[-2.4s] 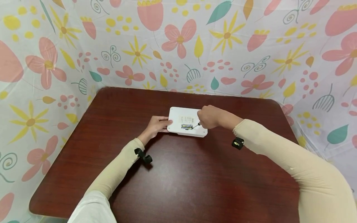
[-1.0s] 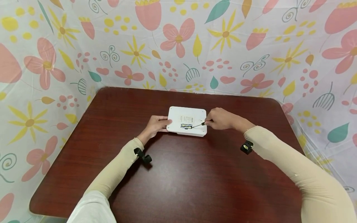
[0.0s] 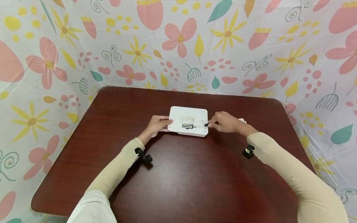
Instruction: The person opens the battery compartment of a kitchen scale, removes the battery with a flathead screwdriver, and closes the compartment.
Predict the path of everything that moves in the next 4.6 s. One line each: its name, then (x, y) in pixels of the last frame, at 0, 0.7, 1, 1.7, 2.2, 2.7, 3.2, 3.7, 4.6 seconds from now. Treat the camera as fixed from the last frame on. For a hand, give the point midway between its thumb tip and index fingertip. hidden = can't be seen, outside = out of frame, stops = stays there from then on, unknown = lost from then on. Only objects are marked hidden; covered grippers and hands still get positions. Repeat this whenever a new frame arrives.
black and orange screwdriver: (207, 125) (208, 126) (209, 122) (232, 123) (235, 129) (236, 131) (235, 131) (231, 131) (231, 131)
right hand: (214, 125) (215, 126) (216, 124) (236, 120) (240, 126) (241, 128) (241, 128) (244, 121) (205, 117)

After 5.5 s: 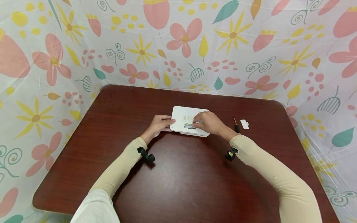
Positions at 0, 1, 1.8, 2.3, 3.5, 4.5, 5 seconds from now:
small AAA battery: (190, 125) (194, 120) (221, 115) (221, 118) stops
right hand: (198, 125) (202, 121) (230, 115) (229, 118) (232, 117) (199, 123) (195, 127)

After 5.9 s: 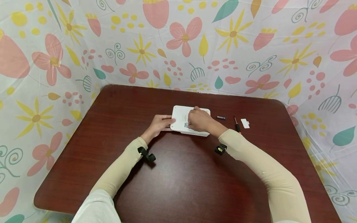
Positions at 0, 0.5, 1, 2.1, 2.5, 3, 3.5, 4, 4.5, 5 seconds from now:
small AAA battery: (187, 125) (187, 124) (186, 124) (205, 117) (220, 118) (222, 122) stops
right hand: (197, 127) (197, 128) (197, 129) (212, 118) (227, 120) (229, 123) (229, 124) (229, 124) (242, 116) (254, 119)

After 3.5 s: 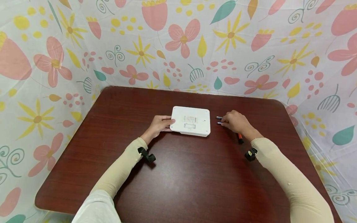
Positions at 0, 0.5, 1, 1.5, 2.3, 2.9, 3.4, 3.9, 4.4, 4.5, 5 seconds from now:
white battery cover: (244, 123) (244, 123) (244, 123) (244, 123) (245, 124) (247, 122) (241, 118) (227, 116) (212, 116) (208, 116) (194, 121)
right hand: (228, 124) (228, 124) (241, 116) (253, 120) (254, 122) (257, 121) (251, 117) (235, 113) (218, 113) (214, 114) (199, 121)

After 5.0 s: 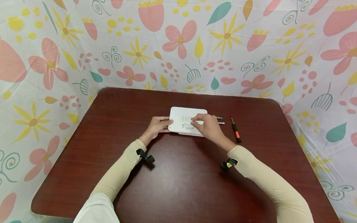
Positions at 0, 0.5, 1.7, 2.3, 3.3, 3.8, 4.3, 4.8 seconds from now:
white battery cover: (192, 121) (187, 126) stops
right hand: (197, 121) (193, 127) (193, 129) (193, 129) (195, 130) (194, 129) (196, 130) (208, 120)

